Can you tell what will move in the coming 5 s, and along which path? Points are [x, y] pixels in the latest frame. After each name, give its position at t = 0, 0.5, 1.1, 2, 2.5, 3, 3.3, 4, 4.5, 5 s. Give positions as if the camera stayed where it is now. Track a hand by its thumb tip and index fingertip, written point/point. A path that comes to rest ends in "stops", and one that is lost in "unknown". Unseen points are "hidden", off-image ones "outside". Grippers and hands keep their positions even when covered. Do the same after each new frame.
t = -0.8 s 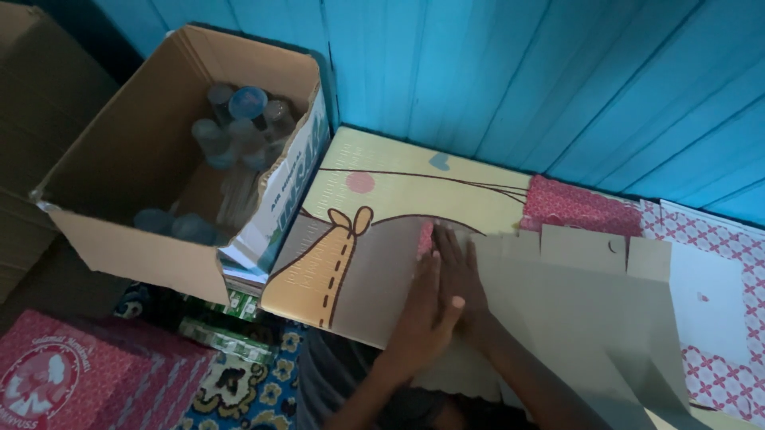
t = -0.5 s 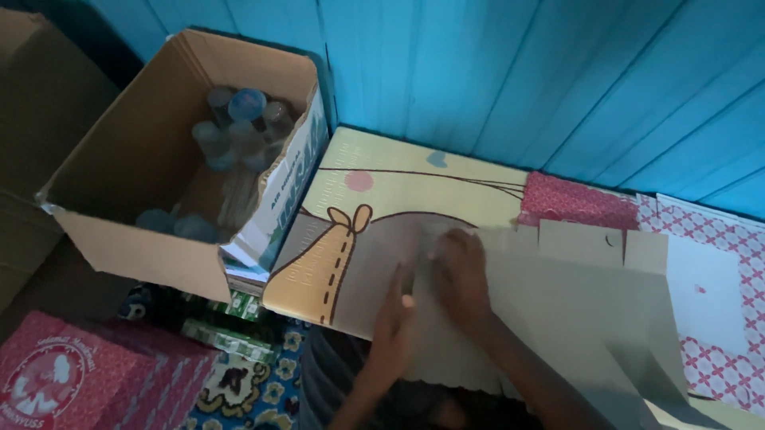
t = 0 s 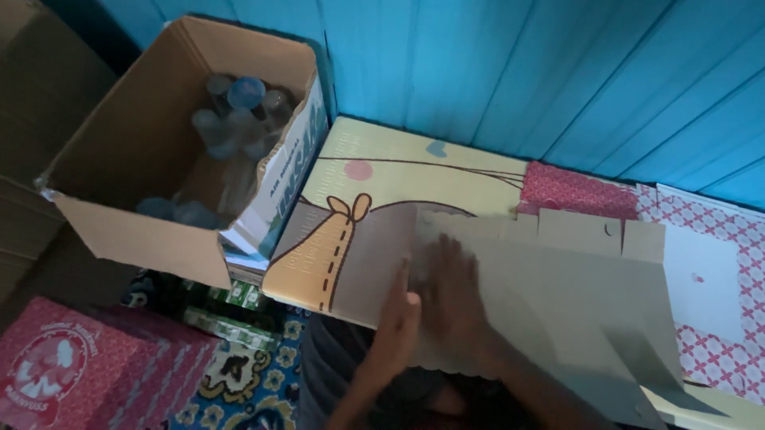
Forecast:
left hand: [414, 301]/[405, 266] [450, 311]/[427, 263] [406, 326]/[405, 286] [420, 347]/[408, 297] [443, 387]/[425, 325] [415, 375]/[403, 323] [431, 389]/[416, 332] [429, 357]/[416, 310] [445, 306]/[425, 259] [459, 313]/[433, 263]
right hand: [425, 289]/[433, 247] [416, 300]/[424, 253] [419, 296]/[427, 253] [414, 328]/[424, 281] [419, 342]/[426, 299] [408, 344]/[418, 293] [413, 339]/[422, 292] [421, 337]/[429, 290] [416, 295]/[422, 250] [408, 297]/[415, 253]

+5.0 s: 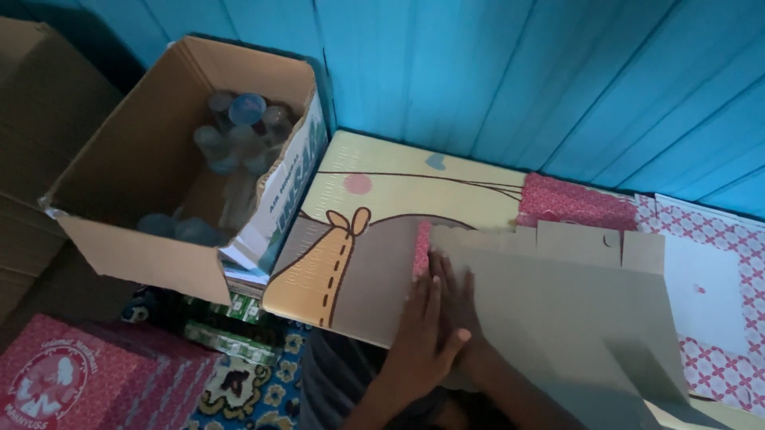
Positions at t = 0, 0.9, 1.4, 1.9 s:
left hand: [463, 332]/[436, 281] [436, 272]/[420, 235] [470, 292]/[447, 246] [473, 292]/[448, 245]
right hand: [412, 314]/[419, 269] [423, 291]/[431, 242] [424, 287]/[425, 245] [421, 283]/[425, 241]

